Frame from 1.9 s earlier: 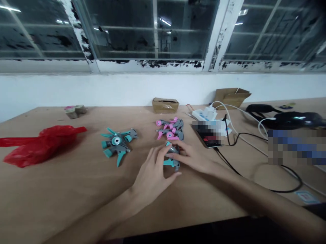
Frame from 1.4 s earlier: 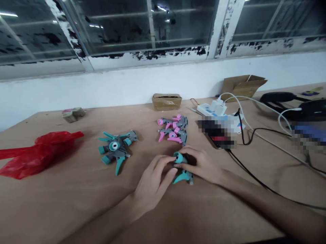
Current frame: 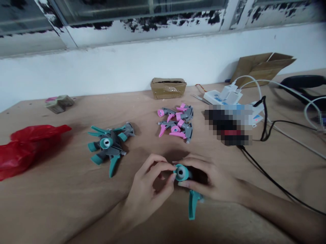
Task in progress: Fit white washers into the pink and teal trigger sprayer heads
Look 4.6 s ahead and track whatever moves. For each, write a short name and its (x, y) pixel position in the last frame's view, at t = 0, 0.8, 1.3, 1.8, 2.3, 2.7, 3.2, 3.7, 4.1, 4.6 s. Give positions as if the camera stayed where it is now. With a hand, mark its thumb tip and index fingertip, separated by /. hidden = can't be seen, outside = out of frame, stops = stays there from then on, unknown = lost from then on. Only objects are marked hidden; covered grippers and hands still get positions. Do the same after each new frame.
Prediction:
left hand: (171, 176)/(177, 172) (173, 177)/(180, 172) (173, 177)/(180, 172) (173, 177)/(180, 172) (172, 175)/(179, 171) (173, 176)/(178, 172) (173, 175)/(179, 172) (173, 176)/(180, 171) (173, 178)/(183, 170) (176, 180)/(181, 175)
right hand: (183, 187)/(176, 171) (183, 186)/(177, 170) (182, 185)/(178, 168) (183, 184)/(178, 168) (182, 182)/(176, 164) (182, 182)/(176, 164) (183, 181)/(177, 164) (182, 182)/(176, 164) (183, 181)/(176, 163) (182, 189)/(175, 174)

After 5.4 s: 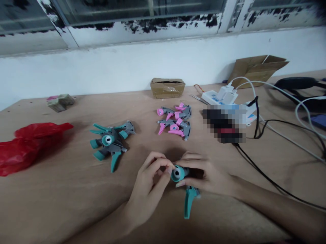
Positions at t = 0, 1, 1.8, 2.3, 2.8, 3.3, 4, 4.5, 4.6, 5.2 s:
teal and grey trigger sprayer head: (185, 183) (191, 167) (190, 164) (190, 161) (190, 162) (189, 162) (190, 163) (189, 164) (189, 163) (189, 166)
small white washer: (177, 174) (174, 171) (166, 156) (165, 157) (168, 159) (168, 160) (169, 160) (169, 160) (169, 161) (168, 158)
left hand: (170, 168)/(175, 174) (169, 166)/(169, 172) (166, 160)/(167, 156) (165, 159)/(167, 156) (167, 161)/(168, 159) (167, 162)/(169, 161) (168, 163)/(170, 162) (168, 163)/(170, 162) (168, 163)/(170, 162) (166, 162)/(168, 159)
right hand: (180, 188)/(173, 172) (185, 171)/(179, 157) (184, 164)/(182, 151) (185, 160)/(184, 149) (185, 161)/(184, 150) (184, 160)/(185, 151) (184, 161)/(185, 152) (184, 162)/(185, 153) (184, 162)/(185, 153) (183, 165)/(184, 155)

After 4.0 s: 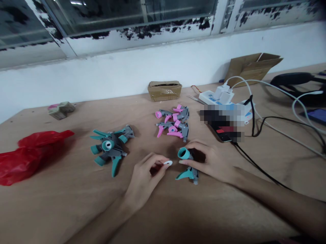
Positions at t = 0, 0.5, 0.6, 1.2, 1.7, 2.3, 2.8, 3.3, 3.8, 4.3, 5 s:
teal and grey trigger sprayer head: (188, 164) (188, 165) (188, 165) (188, 168) (187, 183) (187, 183) (185, 185) (186, 184) (188, 181) stops
small white washer: (168, 163) (168, 163) (168, 163) (168, 160) (179, 171) (181, 170) (182, 174) (183, 174) (181, 176) (182, 173) (183, 173)
left hand: (167, 165)/(169, 164) (167, 166)/(169, 164) (167, 166)/(169, 164) (166, 165)/(167, 161) (173, 175)/(181, 173) (176, 188)/(186, 177) (181, 197)/(186, 182) (188, 204)/(188, 183) (184, 193)/(183, 185) (180, 190)/(187, 181) (181, 193)/(188, 182)
right hand: (183, 163)/(183, 153) (183, 164)/(183, 155) (183, 164)/(183, 155) (182, 167)/(182, 157) (182, 185)/(178, 168) (183, 183)/(179, 166) (183, 185)/(179, 168) (182, 185)/(179, 167) (183, 186)/(180, 168) (184, 181)/(181, 165) (184, 183)/(181, 167)

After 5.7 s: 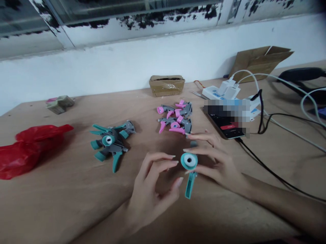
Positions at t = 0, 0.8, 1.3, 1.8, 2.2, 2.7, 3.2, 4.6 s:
teal and grey trigger sprayer head: (191, 168) (187, 177) (177, 127) (125, 107) (98, 112) (75, 136) (86, 142) (106, 136)
small white washer: (189, 161) (179, 168) hidden hidden hidden hidden hidden hidden
teal and grey trigger sprayer head: (112, 152) (112, 152) (112, 152) (112, 152) (112, 152) (111, 159) (125, 190) (209, 188)
bunch of teal and grey sprayer heads: (110, 139) (110, 139) (110, 139) (110, 139) (110, 139) (106, 145) (123, 173) (216, 168)
left hand: (173, 178)/(177, 167) (184, 177)/(178, 165) (167, 123)/(163, 120) (126, 108)/(118, 103) (87, 107)/(89, 105) (64, 135)/(67, 133) (89, 136)/(88, 134) (172, 178)/(169, 164)
right hand: (189, 168)/(186, 152) (183, 174)/(176, 159) (193, 153)/(195, 128) (190, 156)/(190, 143) (185, 164)/(185, 152) (96, 165)/(100, 130) (119, 199)/(111, 166) (209, 184)/(204, 152)

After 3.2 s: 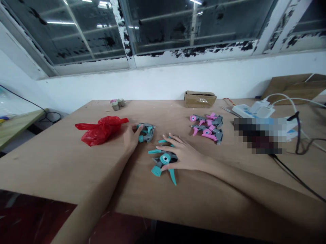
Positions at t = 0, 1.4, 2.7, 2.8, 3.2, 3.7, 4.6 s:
teal and grey trigger sprayer head: (141, 129) (158, 126) stops
teal and grey trigger sprayer head: hidden (215, 154) (217, 163) (217, 162) (217, 163) stops
teal and grey trigger sprayer head: (166, 169) (241, 182) (237, 179) stops
bunch of teal and grey sprayer heads: (166, 155) (248, 167) (251, 156) stops
left hand: (140, 126)/(139, 125) (210, 163)/(210, 151) (205, 161)/(213, 160) (204, 160)/(213, 160) (204, 160)/(211, 162) (205, 162)/(214, 161) (208, 163)/(211, 163)
right hand: (164, 172)/(158, 148) (241, 181)/(238, 151) (212, 166)/(203, 152) (213, 167)/(203, 152) (213, 166)/(203, 154) (216, 165)/(206, 154) (216, 167)/(206, 158)

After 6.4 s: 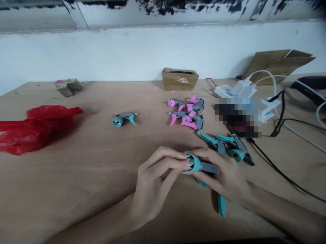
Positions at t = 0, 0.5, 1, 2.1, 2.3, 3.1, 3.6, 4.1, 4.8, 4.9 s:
teal and grey trigger sprayer head: (200, 165) (205, 164) (203, 167) (202, 168) (199, 172) (116, 121) (137, 132) stops
teal and grey trigger sprayer head: (215, 190) (215, 190) (215, 190) (215, 190) (215, 190) (220, 184) (210, 173) (198, 169) stops
left hand: (182, 168)/(192, 171) (188, 178)/(202, 170) (185, 176)/(198, 172) (190, 184)/(201, 174) (188, 179)/(192, 169) (126, 118)/(120, 112) (161, 141)/(160, 136) (182, 168)/(189, 163) (181, 163)/(188, 163) (181, 163)/(188, 162)
right hand: (193, 169)/(188, 158) (196, 169)/(191, 155) (196, 172)/(190, 158) (195, 172)/(187, 159) (192, 175)/(185, 162) (197, 181)/(192, 152) (200, 178)/(193, 163) (192, 170)/(184, 156) (187, 171)/(184, 157) (188, 171)/(184, 157)

